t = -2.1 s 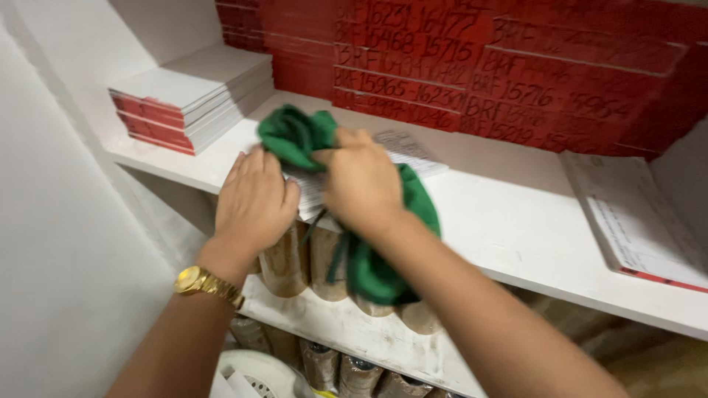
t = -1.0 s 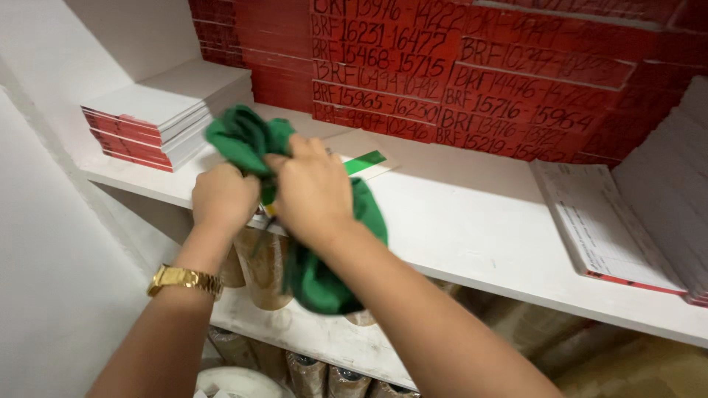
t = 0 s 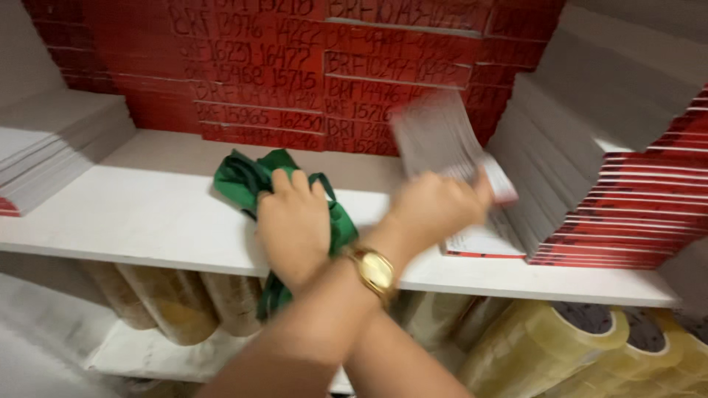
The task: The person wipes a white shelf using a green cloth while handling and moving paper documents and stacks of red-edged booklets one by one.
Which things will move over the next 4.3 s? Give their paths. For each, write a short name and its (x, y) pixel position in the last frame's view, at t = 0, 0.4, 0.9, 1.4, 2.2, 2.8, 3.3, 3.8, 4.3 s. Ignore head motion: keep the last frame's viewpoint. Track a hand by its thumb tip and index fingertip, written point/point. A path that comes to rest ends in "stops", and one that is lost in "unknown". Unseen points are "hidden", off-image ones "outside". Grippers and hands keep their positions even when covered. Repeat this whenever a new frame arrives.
green cloth: (282, 216) (288, 222) (283, 219) (293, 228) (327, 222) (323, 213) (221, 252) (311, 230) (385, 223)
red-edged booklet with green and yellow stripes: (448, 149) (469, 201) (486, 203) (484, 208) (405, 220) stops
white red-edged booklet: (44, 124) (44, 124) (44, 124) (44, 124) (56, 125) (235, 211) (313, 205) (270, 207) (298, 198)
left hand: (468, 196)/(481, 174) (502, 257)/(498, 238) (505, 278)/(440, 180) (499, 278)/(450, 183) (47, 188)/outside (154, 265)/(173, 255) (183, 237)/(181, 237) (186, 210)/(176, 197) (204, 221)/(181, 186)
right hand: (267, 212)/(270, 214) (263, 218)/(266, 218) (260, 218)/(262, 212) (269, 218)/(268, 220) (290, 212)/(288, 198) (306, 187)/(304, 169) (196, 224)/(186, 217) (277, 206)/(276, 197) (351, 202)/(350, 188)

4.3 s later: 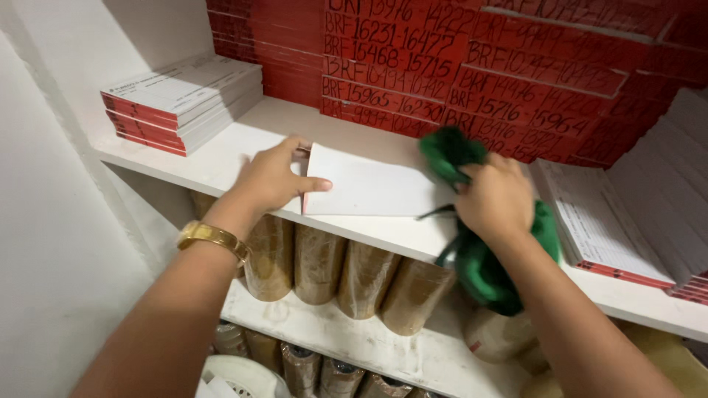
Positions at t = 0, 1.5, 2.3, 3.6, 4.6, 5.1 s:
green cloth: (492, 221) (469, 238) (490, 279) (447, 222) (484, 251) (479, 249)
white red-edged booklet: (376, 185) (359, 199) (547, 180) (604, 215) (592, 219) (592, 219)
white red-edged booklet with printed form: (183, 84) (183, 84) (183, 84) (183, 84) (189, 87) (217, 106)
left hand: (330, 188)/(310, 152) (277, 206)/(296, 202) (466, 156)/(473, 152) (610, 278)/(538, 236) (188, 146)/(167, 113) (187, 149)/(207, 134)
right hand: (460, 194)/(459, 180) (441, 208)/(439, 193) (445, 244)/(431, 224) (421, 251)/(422, 223) (443, 229)/(436, 205) (443, 222)/(439, 197)

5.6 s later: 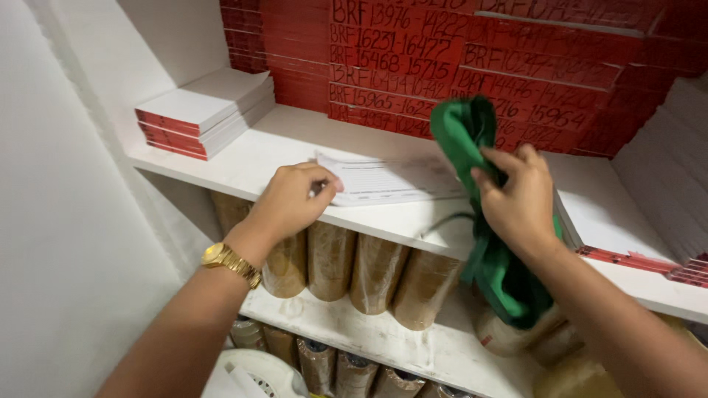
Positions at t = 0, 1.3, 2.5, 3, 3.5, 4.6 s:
green cloth: (492, 210) (463, 211) (371, 217) (509, 238) (498, 272) (481, 269)
white red-edged booklet with printed form: (387, 179) (383, 176) (394, 176) (398, 170) (493, 99) (668, 213)
left hand: (337, 192)/(338, 193) (326, 181)/(314, 164) (296, 204)/(321, 196) (324, 179)/(333, 173) (409, 123)/(405, 108) (603, 267)/(561, 226)
right hand: (474, 182)/(479, 160) (436, 185)/(438, 183) (350, 187)/(350, 185) (476, 207)/(472, 197) (463, 254)/(450, 239) (461, 262)/(467, 239)

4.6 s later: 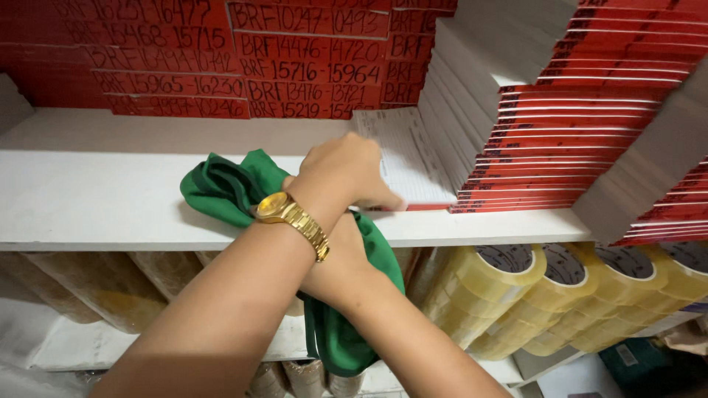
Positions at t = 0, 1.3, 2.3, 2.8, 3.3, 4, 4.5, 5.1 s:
green cloth: (304, 249) (234, 225) (241, 182) (162, 204) (214, 200) (322, 159) (320, 136) (251, 179)
white red-edged booklet: hidden outside (114, 195) (213, 156) (199, 174) (212, 153) (187, 170) (181, 175)
left hand: (399, 218)/(370, 184) outside (50, 257)/(62, 237) (113, 204)/(101, 187) (112, 196)/(104, 180) (150, 168)/(118, 148) (96, 190)/(128, 183) (97, 204)/(137, 195)
right hand: (279, 248)/(286, 220) (182, 205)/(178, 184) (221, 151)/(222, 127) (129, 183)/(120, 172) (178, 164)/(181, 167) (303, 141)/(304, 126) (318, 123)/(311, 101) (226, 160)/(206, 154)

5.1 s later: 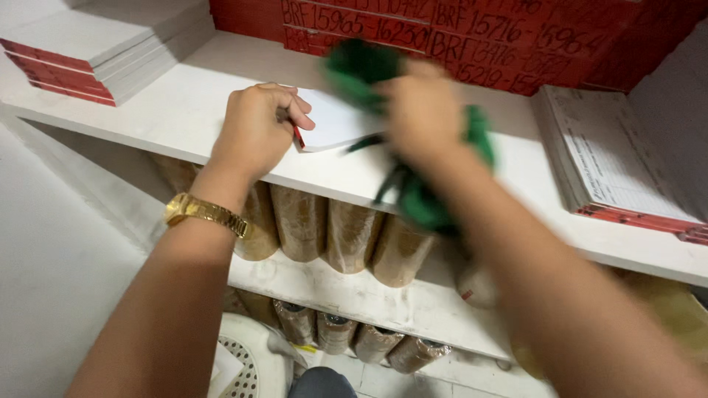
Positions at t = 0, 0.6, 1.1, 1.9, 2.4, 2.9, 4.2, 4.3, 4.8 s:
green cloth: (418, 138) (430, 147) (504, 171) (473, 160) (474, 141) (508, 187) (362, 171) (387, 161) (372, 148)
white red-edged booklet: (348, 119) (354, 119) (329, 40) (602, 144) (612, 148) (628, 149) stops
white red-edged booklet: (100, 24) (100, 24) (100, 24) (100, 24) (100, 24) (100, 24) (162, 79) (220, 109) (413, 116)
left hand: (275, 133)/(312, 132) (287, 130)/(309, 130) (261, 49)/(250, 41) (612, 214)/(558, 167) (599, 215)/(566, 179) (501, 44)/(436, 6) (167, 149)/(198, 113) (201, 163)/(237, 135) (309, 166)/(326, 156)
right hand: (401, 113)/(378, 102) (406, 128)/(393, 117) (477, 131)/(476, 135) (447, 134)/(448, 145) (456, 144)/(454, 150) (461, 144)/(466, 123) (329, 142)/(314, 123) (359, 132)/(348, 109) (351, 136)/(336, 101)

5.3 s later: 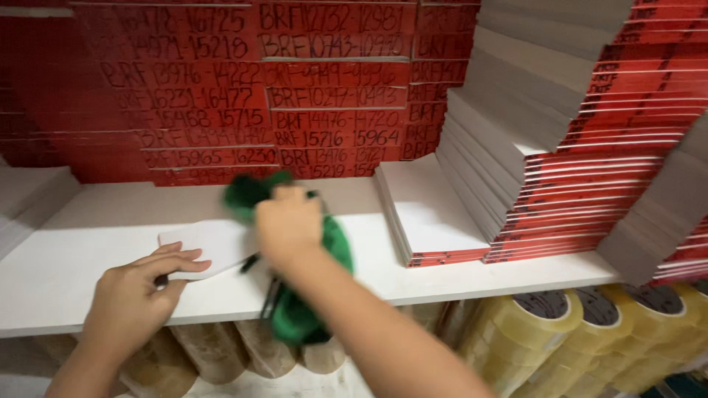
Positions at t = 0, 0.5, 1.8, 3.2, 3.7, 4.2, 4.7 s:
green cloth: (293, 254) (325, 235) (353, 231) (311, 239) (355, 233) (348, 242) (332, 237)
white red-edged booklet: (227, 243) (217, 248) (231, 239) (229, 251) (242, 245) (191, 145) (411, 203)
left hand: (179, 287)/(204, 275) (193, 278)/(181, 291) (188, 250)/(158, 239) (181, 273)/(199, 278) (213, 284)/(211, 252) (124, 136)/(106, 131) (372, 205)/(357, 203)
right hand: (271, 240)/(269, 232) (298, 214)/(298, 217) (323, 211)/(323, 207) (279, 226)/(280, 225) (325, 213)/(332, 210) (330, 224)/(327, 221) (325, 237)/(336, 226)

